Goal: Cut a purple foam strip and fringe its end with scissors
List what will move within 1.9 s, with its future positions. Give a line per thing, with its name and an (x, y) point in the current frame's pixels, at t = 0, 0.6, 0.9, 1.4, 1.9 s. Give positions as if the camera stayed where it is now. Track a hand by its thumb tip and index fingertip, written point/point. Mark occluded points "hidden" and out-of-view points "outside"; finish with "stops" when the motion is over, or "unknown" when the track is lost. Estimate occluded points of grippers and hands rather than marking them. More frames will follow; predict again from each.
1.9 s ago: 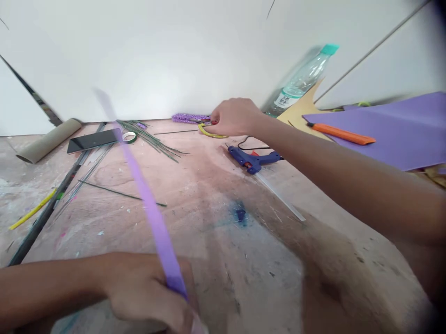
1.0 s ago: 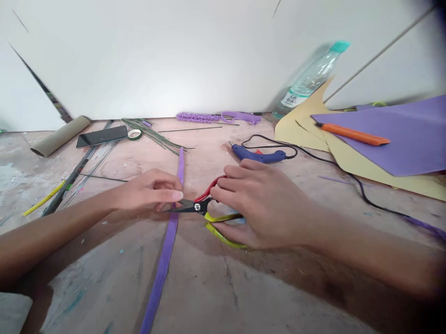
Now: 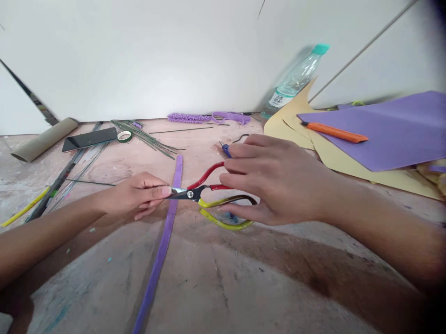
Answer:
scissors with red and yellow handles: (202, 194) (271, 122) (276, 123) (281, 130) (281, 130)
left hand: (178, 191)/(148, 210) (159, 156)/(144, 176) (161, 165)/(162, 149) (172, 197)/(184, 172) (172, 194)/(182, 170)
right hand: (216, 204)/(228, 192) (267, 129)/(286, 131) (272, 117)/(277, 110) (181, 233)/(169, 200) outside/(134, 281)

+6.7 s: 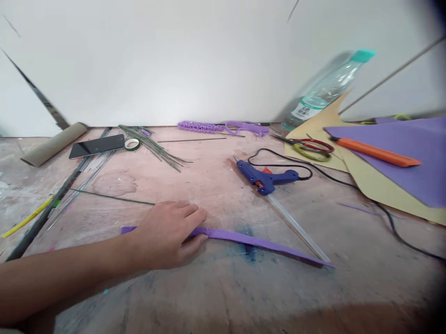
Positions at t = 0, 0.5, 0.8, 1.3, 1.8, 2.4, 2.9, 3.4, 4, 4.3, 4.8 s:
long purple foam strip: (223, 235) (211, 226) (214, 227) (190, 203) (197, 275) (162, 257) (157, 272) (155, 271) (170, 258) (164, 253) (160, 255)
scissors with red and yellow handles: (304, 147) (304, 147) (304, 147) (304, 147) (304, 147) (293, 143) (293, 146) (318, 139) (212, 187) (229, 169) (218, 222)
left hand: (201, 234)/(198, 228) (199, 223)/(192, 226) (200, 225)/(198, 227) (157, 199)/(141, 205) (151, 239)/(146, 230) (189, 228)/(193, 223) (193, 213)/(186, 225) (197, 217)/(180, 234) (198, 210)/(188, 220) (186, 211)/(175, 234) (184, 209)/(184, 219)

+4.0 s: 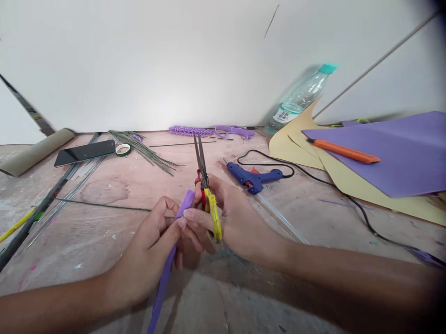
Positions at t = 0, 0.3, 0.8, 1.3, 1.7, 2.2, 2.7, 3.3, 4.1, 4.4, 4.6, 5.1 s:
long purple foam strip: (167, 265) (160, 260) (157, 263) (157, 281) (158, 284) (155, 274) (153, 275) (157, 271) (157, 271) (157, 277) stops
scissors with red and yellow handles: (206, 190) (221, 172) (213, 224) (211, 248) (216, 256) (224, 250) (223, 247) (224, 249) (226, 254) stops
left hand: (194, 214)/(184, 224) (181, 215)/(171, 240) (180, 214)/(180, 223) (186, 229)/(179, 263) (190, 234)/(181, 266) (189, 221)/(196, 244) (190, 222)/(201, 247) (191, 224)/(203, 247) (185, 219)/(200, 241) (190, 224)/(202, 247) (189, 221)/(199, 249) (191, 223)/(202, 254)
right hand: (172, 219)/(197, 201) (196, 190)/(215, 182) (198, 233)/(223, 228) (208, 253)/(214, 245) (216, 261)/(222, 254) (211, 261)/(225, 272) (213, 254)/(224, 272) (215, 257)/(224, 272) (212, 270)/(204, 270) (210, 264)/(207, 277) (212, 264)/(215, 279) (215, 261)/(233, 279)

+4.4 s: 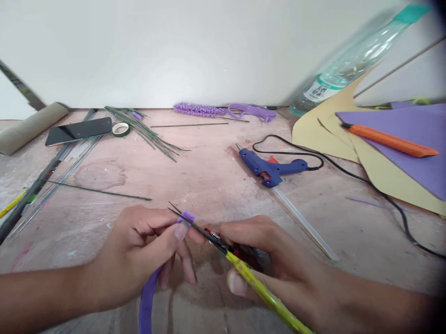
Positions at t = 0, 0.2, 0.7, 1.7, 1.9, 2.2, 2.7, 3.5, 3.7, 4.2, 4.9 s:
long purple foam strip: (150, 283) (148, 282) (147, 287) (149, 287) (152, 280) (148, 282) (147, 288) (144, 297) (143, 300) (146, 294) (151, 285)
scissors with red and yellow handles: (231, 256) (232, 257) (232, 258) (233, 260) (233, 260) (228, 261) (233, 260) (232, 266) (232, 269) (231, 265) (230, 263)
left hand: (193, 224)/(206, 248) (191, 220)/(202, 250) (194, 224)/(205, 258) (194, 226)/(204, 258) (196, 230)/(206, 251) (189, 222)/(192, 255) (197, 227)/(209, 251) (194, 230)/(201, 260) (197, 232)/(201, 263) (196, 230)/(201, 262) (196, 230)/(201, 258)
right hand: (215, 283)/(209, 283) (219, 287)/(219, 288) (225, 287)/(241, 291) (223, 294)/(260, 284) (225, 293)/(255, 290) (211, 285)/(243, 272) (224, 290)/(238, 287) (219, 307)/(259, 284) (223, 313)/(256, 293) (220, 299)/(247, 295) (220, 297)/(235, 297)

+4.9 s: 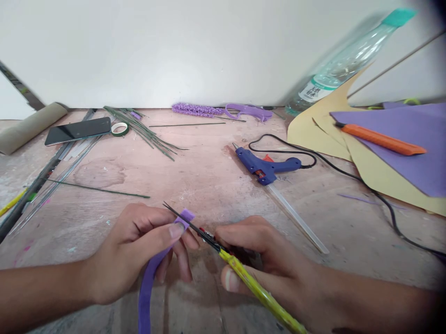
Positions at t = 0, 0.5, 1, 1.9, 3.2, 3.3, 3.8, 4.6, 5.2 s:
long purple foam strip: (149, 275) (150, 274) (146, 279) (142, 287) (144, 284) (144, 284) (143, 282) (147, 276) (148, 265)
left hand: (191, 223)/(197, 251) (186, 221)/(192, 260) (192, 219)/(198, 252) (194, 227)/(190, 268) (189, 223)/(195, 259) (188, 223)/(196, 255) (190, 223)/(193, 255) (193, 223)/(198, 253) (184, 213)/(192, 236)
right hand: (212, 282)/(228, 286) (202, 285)/(239, 266) (213, 283)/(232, 283) (214, 288)/(231, 285) (211, 291)/(231, 277) (212, 289)/(229, 277) (211, 283)/(234, 283) (217, 282)/(237, 283) (203, 273)/(232, 269)

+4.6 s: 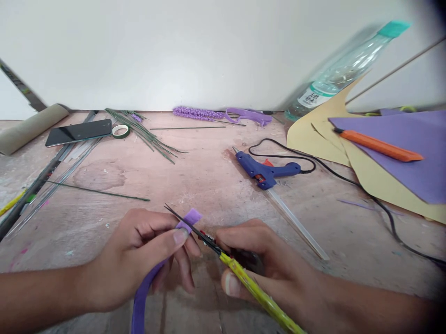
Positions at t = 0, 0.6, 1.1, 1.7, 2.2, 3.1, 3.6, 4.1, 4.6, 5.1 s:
long purple foam strip: (146, 281) (147, 270) (148, 276) (146, 280) (147, 280) (144, 279) (144, 282) (140, 291) (148, 277) (149, 274)
left hand: (193, 228)/(197, 258) (184, 217)/(192, 241) (187, 222)/(200, 245) (193, 227)/(196, 256) (195, 227)/(196, 257) (188, 223)/(191, 250) (186, 221)/(191, 248) (187, 227)/(189, 257) (191, 227)/(194, 253) (187, 221)/(192, 245)
right hand: (218, 290)/(237, 290) (203, 279)/(232, 275) (203, 279)/(222, 281) (206, 288)/(225, 289) (204, 287)/(236, 286) (201, 276)/(242, 270) (203, 280)/(228, 278) (207, 285)/(214, 284) (207, 280)/(218, 284) (206, 278)/(245, 264)

